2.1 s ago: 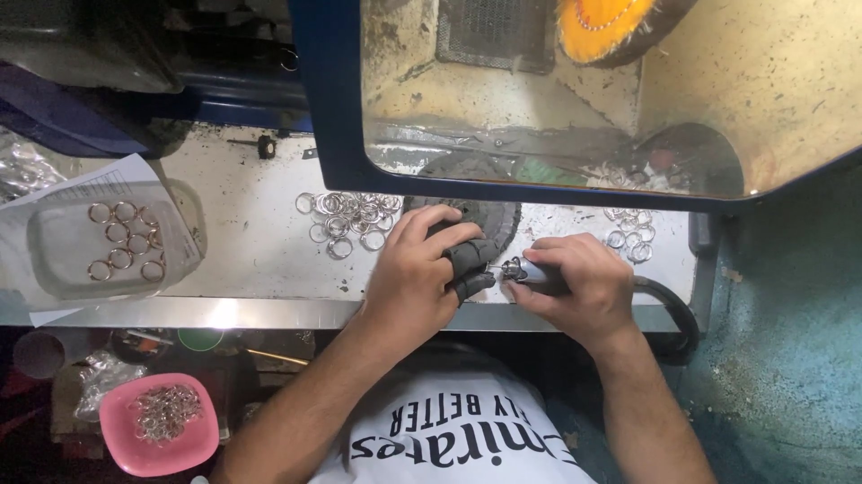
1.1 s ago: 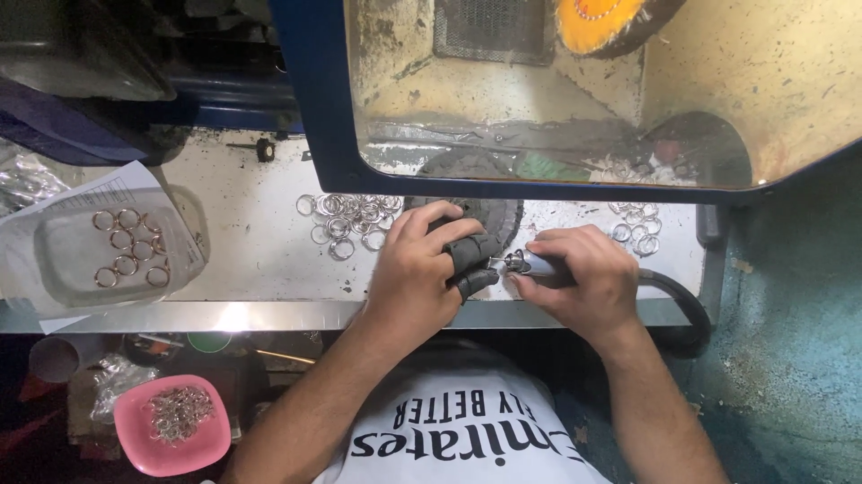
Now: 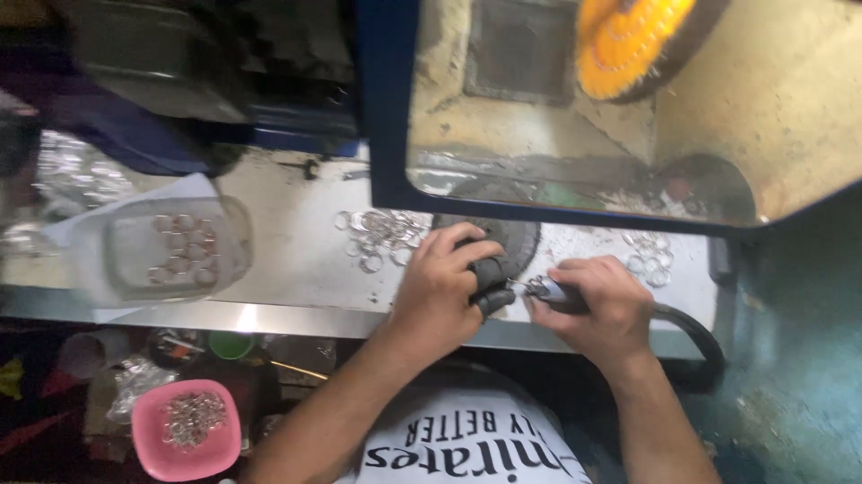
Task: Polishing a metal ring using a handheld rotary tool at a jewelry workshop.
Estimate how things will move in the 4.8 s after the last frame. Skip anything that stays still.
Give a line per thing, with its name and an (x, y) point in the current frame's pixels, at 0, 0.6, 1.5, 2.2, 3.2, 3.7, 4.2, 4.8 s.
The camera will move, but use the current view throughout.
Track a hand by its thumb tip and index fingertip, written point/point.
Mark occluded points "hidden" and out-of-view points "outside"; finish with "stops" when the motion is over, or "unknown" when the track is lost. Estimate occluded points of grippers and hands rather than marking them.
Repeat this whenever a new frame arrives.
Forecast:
gray handheld rotary tool: (560, 293) (559, 292) (564, 292) (561, 294) (554, 293) (560, 294) (620, 291) (618, 289)
left hand: (501, 291)/(503, 274) (488, 300)/(484, 287) (492, 300)/(481, 289) (487, 292)/(495, 283) (492, 292)/(502, 280) (497, 295)/(504, 282) (484, 289)/(488, 292) (494, 289)/(488, 288)
right hand: (530, 294)/(553, 269) (531, 294)/(552, 274) (532, 301)/(551, 275) (530, 299)/(550, 275) (525, 296)/(546, 272) (528, 296)/(553, 272) (582, 281)/(624, 268) (580, 279)/(622, 264)

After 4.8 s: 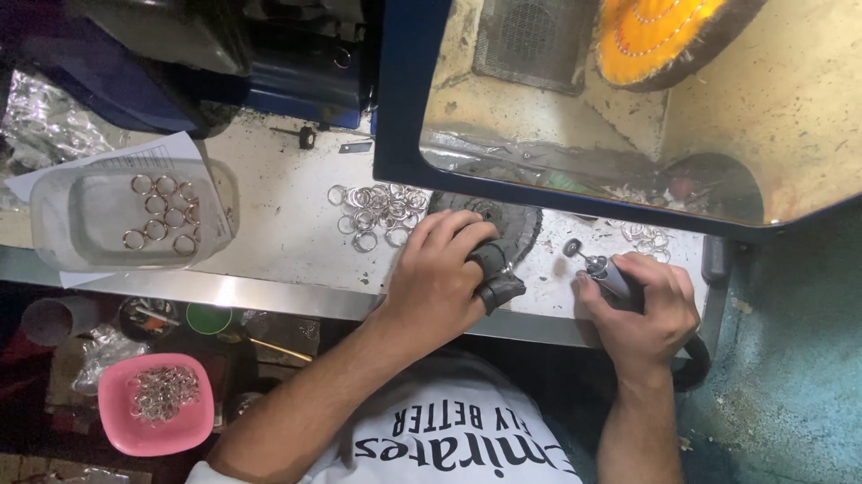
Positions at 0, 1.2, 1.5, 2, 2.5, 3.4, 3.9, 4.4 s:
gray handheld rotary tool: (614, 282) (613, 279) (610, 280) (561, 281) stops
left hand: (491, 275)/(485, 273) (489, 273)/(493, 278) (487, 271)/(490, 273) (477, 274)/(498, 264) (494, 273)/(503, 265) (497, 276)/(505, 264) (501, 276)/(502, 264) (497, 277)/(498, 265)
right hand: (576, 270)/(620, 257) (578, 269)/(617, 256) (577, 271)/(617, 256) (528, 282)/(552, 258) stops

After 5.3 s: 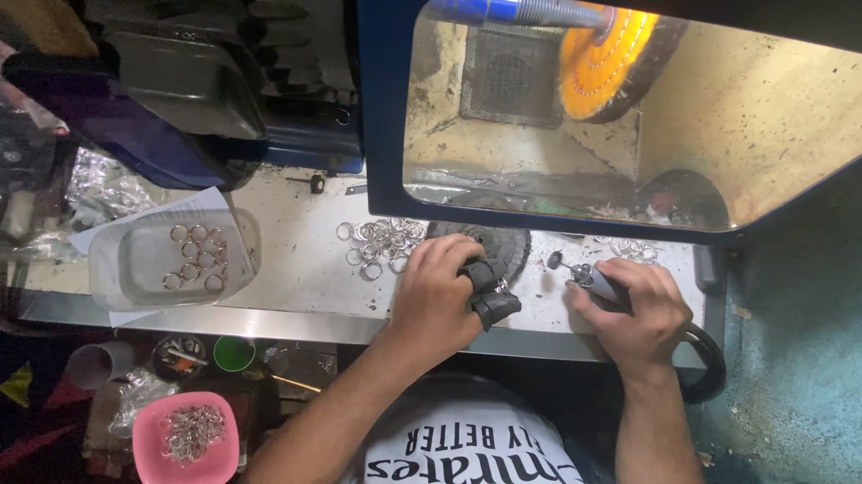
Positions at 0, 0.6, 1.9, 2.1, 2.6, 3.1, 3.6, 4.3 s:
gray handheld rotary tool: (601, 285) (599, 287) (688, 262) (686, 249) (714, 266) (714, 260) (689, 267) (714, 255)
left hand: (493, 299)/(485, 282) (359, 276)/(354, 223) (472, 314)/(507, 297) (480, 318)/(506, 297) (477, 324)/(504, 302) (499, 318)/(514, 301) (479, 319)/(507, 300) (472, 320)/(509, 297)
right hand: (568, 281)/(602, 263) (578, 276)/(608, 269) (664, 258)/(696, 247) (658, 238)/(684, 214) (684, 261)/(696, 252) (686, 260)/(704, 258) (654, 269)/(683, 262) (691, 249)/(711, 235)

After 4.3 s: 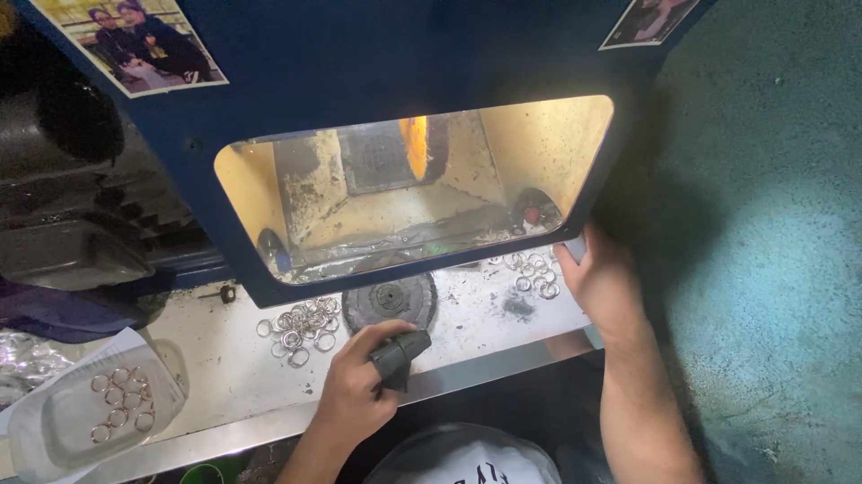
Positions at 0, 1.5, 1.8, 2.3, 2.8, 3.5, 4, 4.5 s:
gray handheld rotary tool: (576, 247) (467, 307) (417, 310) (442, 299) (451, 298) (480, 279) (477, 279) (483, 307)
left hand: (393, 371)/(414, 338) (409, 360)/(385, 317) (387, 361)/(367, 331) (391, 344)/(406, 333) (406, 342)/(406, 332) (404, 343)/(408, 331) (406, 343)/(409, 332) (397, 345)/(405, 337)
right hand: (557, 248)/(570, 232) (452, 324)/(449, 298) (412, 328)/(403, 294) (419, 323)/(431, 284) (419, 328)/(437, 287) (468, 282)/(488, 269) (468, 283)/(487, 271) (473, 310)/(479, 287)

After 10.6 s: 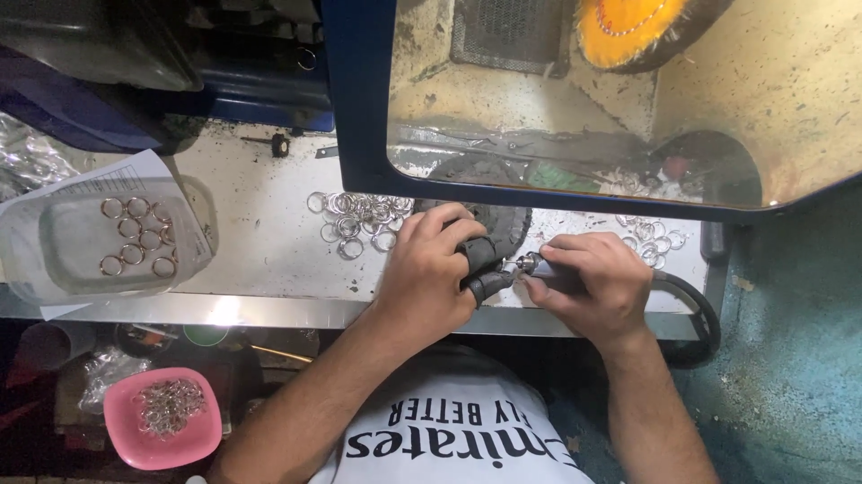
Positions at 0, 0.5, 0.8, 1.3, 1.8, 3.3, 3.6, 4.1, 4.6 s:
gray handheld rotary tool: (554, 269) (555, 274) (552, 270) (555, 272) (554, 271) (553, 271) (552, 267) (559, 275) (601, 269)
left hand: (460, 273)/(478, 266) (460, 275)/(479, 266) (458, 278)/(479, 265) (463, 276)/(482, 263) (459, 276)/(477, 267) (474, 275)/(484, 264) (478, 275)/(482, 265) (465, 277)/(480, 266) (482, 272)/(478, 262)
right hand: (522, 273)/(544, 248) (522, 277)/(545, 252) (521, 275)/(541, 249) (520, 277)/(545, 252) (522, 276)/(543, 252) (519, 276)/(543, 253) (516, 273)/(542, 250) (524, 274)/(546, 252) (566, 262)/(605, 247)

